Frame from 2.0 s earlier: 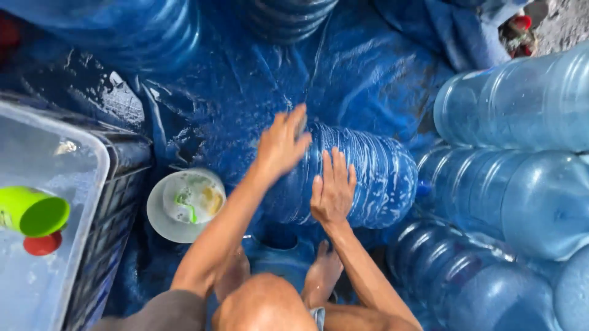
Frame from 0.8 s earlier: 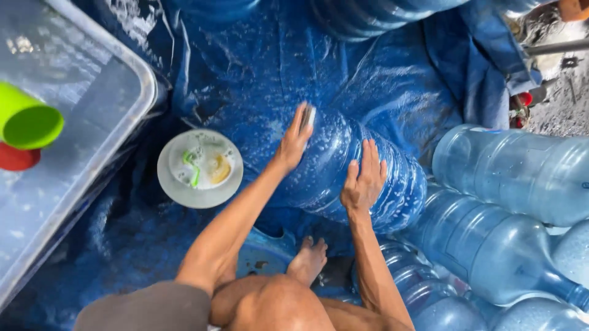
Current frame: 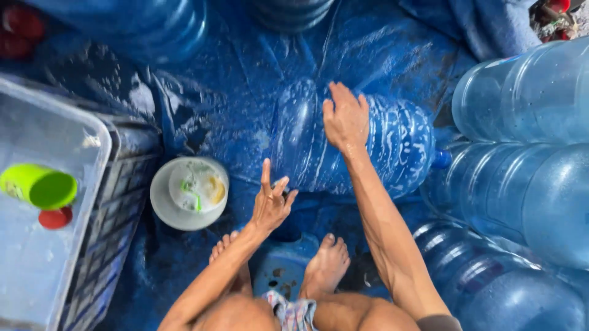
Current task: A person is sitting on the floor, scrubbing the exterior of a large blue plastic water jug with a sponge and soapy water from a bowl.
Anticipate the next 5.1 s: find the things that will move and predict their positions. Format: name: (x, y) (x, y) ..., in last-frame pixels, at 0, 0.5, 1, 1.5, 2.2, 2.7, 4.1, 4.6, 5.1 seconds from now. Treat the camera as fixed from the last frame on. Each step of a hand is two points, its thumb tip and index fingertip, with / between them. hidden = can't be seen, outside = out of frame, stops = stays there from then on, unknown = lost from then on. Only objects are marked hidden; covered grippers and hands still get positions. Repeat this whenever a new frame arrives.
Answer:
soapy blue water jug: (357, 143) (358, 136) (358, 128) (357, 129) (355, 140) (351, 144) (356, 168) (336, 168) (347, 163)
dark scrubbing sponge: (274, 190) (269, 188) (265, 186) (288, 150) (287, 164) (293, 179) (289, 160) (277, 193) (275, 163)
left hand: (296, 191)/(287, 179) (258, 175)/(241, 163) (251, 191)/(253, 187) (300, 151)/(279, 125) (304, 166)/(304, 152) (308, 177)/(318, 160) (304, 174)/(305, 140) (295, 204)/(290, 173) (291, 171)/(284, 144)
right hand: (326, 100)/(331, 83) (323, 86)/(324, 73) (322, 69)/(318, 63) (318, 70)/(316, 66) (318, 91)/(313, 82) (315, 93)/(308, 89) (316, 150)/(315, 134) (433, 157)/(424, 169) (457, 190)/(459, 176)

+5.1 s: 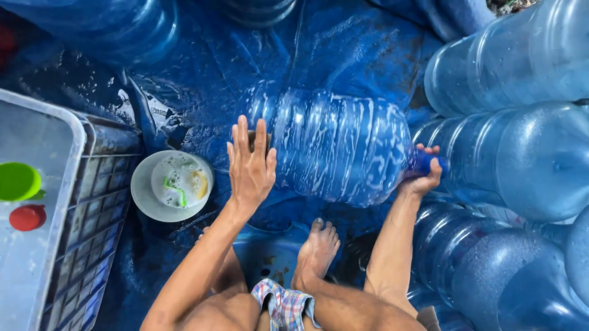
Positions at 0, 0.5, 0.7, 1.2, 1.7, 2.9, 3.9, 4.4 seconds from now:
dark scrubbing sponge: (257, 142) (252, 140) (244, 145) (267, 126) (262, 108) (230, 144) (256, 144) (258, 156)
left hand: (273, 149)/(263, 121) (262, 146)/(245, 119) (253, 149)/(236, 124) (274, 135)/(261, 103) (269, 109)/(268, 87) (244, 149)/(224, 124) (267, 152)/(255, 120) (270, 167)/(257, 136)
right hand: (438, 160)/(439, 146) (448, 129)/(442, 130) (447, 146)/(458, 139) (446, 157)/(462, 141) (442, 156)/(458, 137) (449, 167)/(470, 152) (454, 150)/(472, 140) (445, 144)/(466, 132)

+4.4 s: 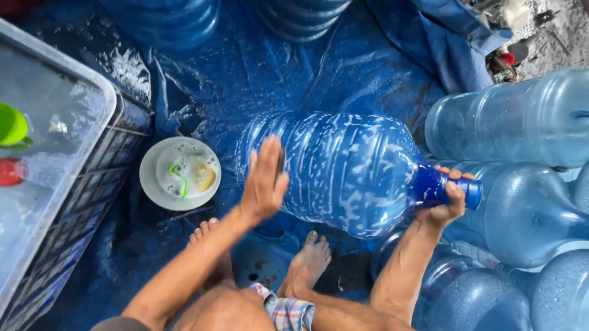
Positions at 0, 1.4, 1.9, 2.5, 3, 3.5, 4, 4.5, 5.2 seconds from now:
soapy blue water jug: (337, 171) (338, 148) (335, 144) (338, 141) (336, 158) (341, 161) (342, 166) (354, 156) (351, 165)
dark scrubbing sponge: (278, 161) (319, 172) (316, 180) (303, 153) (311, 131) (306, 112) (292, 110) (284, 184) (266, 149)
left hand: (287, 173)/(281, 142) (327, 187)/(319, 147) (329, 192)/(311, 161) (315, 179)/(307, 141) (313, 148)/(312, 105) (309, 127)/(308, 93) (298, 120)/(294, 91) (293, 196)/(277, 166) (274, 156)/(263, 127)
right hand: (449, 184)/(468, 177) (447, 156)/(467, 151) (445, 143)/(465, 142) (441, 177)/(474, 155) (438, 168)/(463, 152) (454, 171)/(475, 159) (451, 193)/(472, 174) (470, 179)/(485, 174) (461, 200)/(483, 184)

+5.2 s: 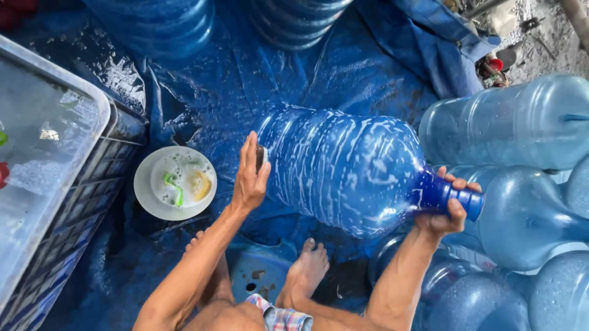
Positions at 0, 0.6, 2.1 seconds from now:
soapy blue water jug: (344, 171) (345, 176) (324, 142)
dark scrubbing sponge: (260, 157) (278, 123) hidden
left hand: (267, 164)/(255, 135) (285, 131)/(280, 103) (199, 169)/(201, 157)
right hand: (455, 203)/(475, 187) (457, 183)/(470, 177) (378, 144)/(416, 125)

